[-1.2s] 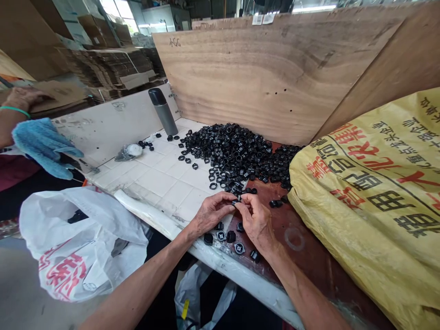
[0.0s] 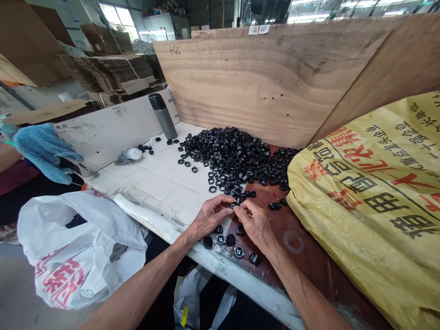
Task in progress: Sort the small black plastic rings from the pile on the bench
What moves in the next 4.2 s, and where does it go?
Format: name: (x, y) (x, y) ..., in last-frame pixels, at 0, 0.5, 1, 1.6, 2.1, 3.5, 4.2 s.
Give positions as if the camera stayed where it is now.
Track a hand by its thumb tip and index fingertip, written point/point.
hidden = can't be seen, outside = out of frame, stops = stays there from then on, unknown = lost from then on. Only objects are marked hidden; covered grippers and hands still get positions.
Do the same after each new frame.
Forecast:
small black plastic ring: (234, 204) (232, 204) (231, 202) (234, 205) (233, 204) (237, 227) (237, 227)
left hand: (235, 209)/(237, 203) (234, 209)/(235, 203) (233, 205)/(233, 200) (235, 209)/(236, 203) (234, 209)/(235, 204) (233, 206)/(230, 207) (226, 205)/(230, 196)
right hand: (237, 207)/(241, 217) (238, 207)/(235, 208) (236, 209)/(237, 217) (237, 208)/(237, 210) (237, 208)/(237, 210) (243, 207)/(241, 205) (242, 210)/(239, 209)

